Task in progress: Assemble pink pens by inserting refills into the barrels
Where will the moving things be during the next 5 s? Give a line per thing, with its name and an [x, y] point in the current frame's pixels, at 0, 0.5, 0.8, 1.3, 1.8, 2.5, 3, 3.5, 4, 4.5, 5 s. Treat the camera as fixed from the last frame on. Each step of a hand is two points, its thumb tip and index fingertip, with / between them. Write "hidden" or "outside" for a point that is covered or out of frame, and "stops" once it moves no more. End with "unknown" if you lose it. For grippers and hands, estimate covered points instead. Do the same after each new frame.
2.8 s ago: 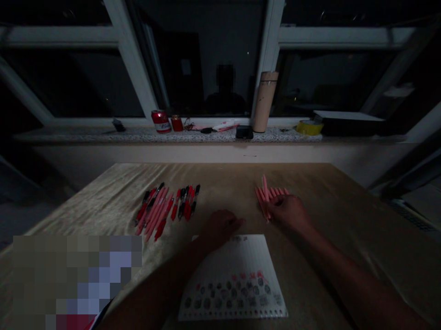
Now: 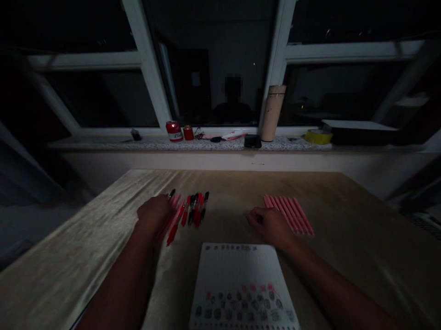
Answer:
pink pen (barrel): [164, 225] [202, 192] [218, 202] [229, 205] [238, 208] [239, 211] [242, 213] [239, 213] [235, 214] [237, 214] [236, 220]
left hand: [175, 207]/[168, 207] [205, 196]/[202, 206] [229, 204]/[228, 209] [221, 204]/[222, 203] [224, 212]/[224, 211] [225, 209]/[228, 212] [221, 207]/[226, 211] [226, 212]/[226, 214] [227, 215]/[224, 217] [226, 211]/[225, 222] [229, 214]/[223, 226]
right hand: [249, 216]/[253, 226] [243, 220]/[245, 229] [240, 218]/[241, 224] [255, 205]/[255, 218] [267, 197]/[260, 209] [268, 202]/[258, 207] [269, 201]/[260, 211] [267, 202]/[257, 211] [250, 218]/[245, 215] [248, 219]/[245, 220] [248, 222]/[252, 229]

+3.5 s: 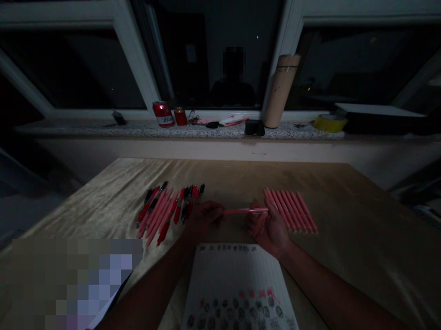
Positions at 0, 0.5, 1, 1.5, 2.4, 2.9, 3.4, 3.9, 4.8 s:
pink pen (barrel): [236, 211] [232, 211] [235, 212] [234, 218] [232, 218] [236, 219] [235, 220] [233, 216] [231, 215]
left hand: [222, 210]/[223, 211] [223, 212]/[221, 214] [223, 208]/[221, 219] [226, 212]/[219, 225] unknown
right hand: [268, 199]/[257, 210] [248, 217]/[243, 213] [247, 218]/[244, 218] [247, 221]/[250, 228] [245, 222]/[250, 228] [248, 215]/[253, 228] [247, 214]/[254, 233] [246, 219]/[247, 224] [247, 222]/[244, 217]

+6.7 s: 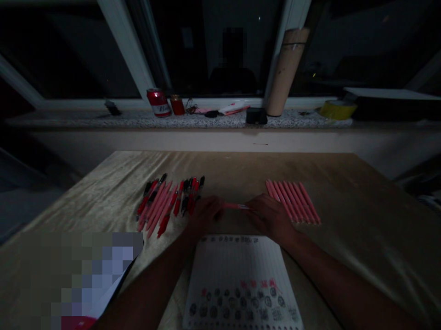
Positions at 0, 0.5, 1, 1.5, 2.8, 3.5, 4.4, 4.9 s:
pink pen (barrel): [229, 205] [230, 206] [228, 205] [227, 205] [206, 196] [202, 195] hidden hidden
left hand: [223, 199]/[219, 215] [222, 199]/[219, 216] [222, 199]/[220, 215] [219, 198]/[217, 215] [200, 191]/[209, 202] [196, 190]/[209, 199] [221, 199]/[217, 194] [221, 198]/[223, 195]

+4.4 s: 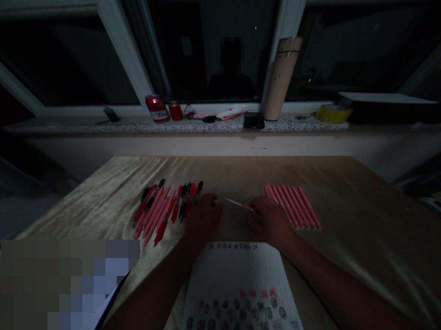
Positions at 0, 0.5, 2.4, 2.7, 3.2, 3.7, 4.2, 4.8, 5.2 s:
thin white pen refill: [238, 204] [236, 205] [230, 201] [219, 189] [231, 198] stops
right hand: [251, 213]/[250, 212] [250, 215]/[250, 213] [252, 213]/[247, 208] [253, 211]/[248, 205] [250, 212]/[246, 207] [249, 213]/[241, 206] [251, 216]/[239, 209] [253, 214]/[242, 205] [254, 213]/[247, 206]

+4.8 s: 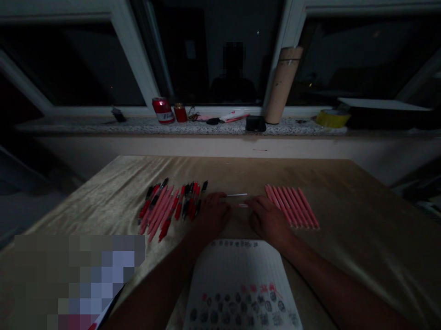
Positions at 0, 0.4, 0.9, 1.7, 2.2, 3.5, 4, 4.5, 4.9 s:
pink pen front section: [245, 206] [247, 207] [243, 213] [240, 212] [244, 220] [244, 220] [244, 219] hidden hidden
left hand: [231, 211]/[230, 210] [229, 210]/[227, 209] [226, 206]/[223, 204] [222, 203]/[221, 201] [216, 198]/[219, 200] [228, 209]/[225, 211] [230, 210]/[227, 212] [232, 212]/[229, 211] [232, 210]/[231, 210]
right hand: [255, 213]/[244, 205] [255, 212]/[248, 205] [252, 216]/[242, 210] [250, 216]/[246, 215] [259, 200]/[252, 196] [244, 223]/[241, 220] [241, 220]/[240, 217] [242, 220]/[239, 218] [242, 220]/[237, 215]

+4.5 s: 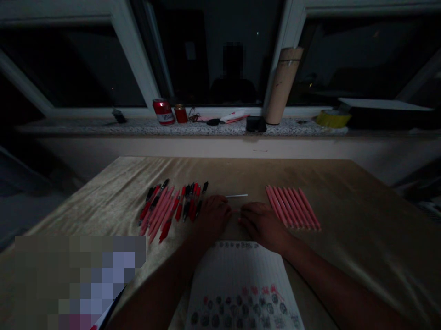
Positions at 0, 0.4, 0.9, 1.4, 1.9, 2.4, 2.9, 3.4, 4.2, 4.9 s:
thin white pen refill: [234, 196] [234, 196] [234, 196] [234, 196] [234, 196] [234, 196] [234, 196] [235, 196] [237, 203] [239, 213]
pink pen front section: hidden hidden hidden hidden [242, 213] [241, 215] [255, 201] stops
left hand: [233, 213]/[230, 212] [233, 211]/[232, 211] [235, 214]/[236, 212] [233, 211]/[235, 211] [236, 215]/[237, 214] [237, 217]/[238, 216] [226, 206]/[227, 201] [224, 208]/[225, 198] [228, 212]/[229, 205] [227, 211]/[230, 204]
right hand: [243, 221]/[240, 219] [243, 221]/[238, 216] [244, 222]/[237, 216] [244, 218]/[245, 219] [245, 219]/[242, 216] [244, 221]/[240, 218] [254, 211]/[250, 202] [258, 209]/[254, 201] stops

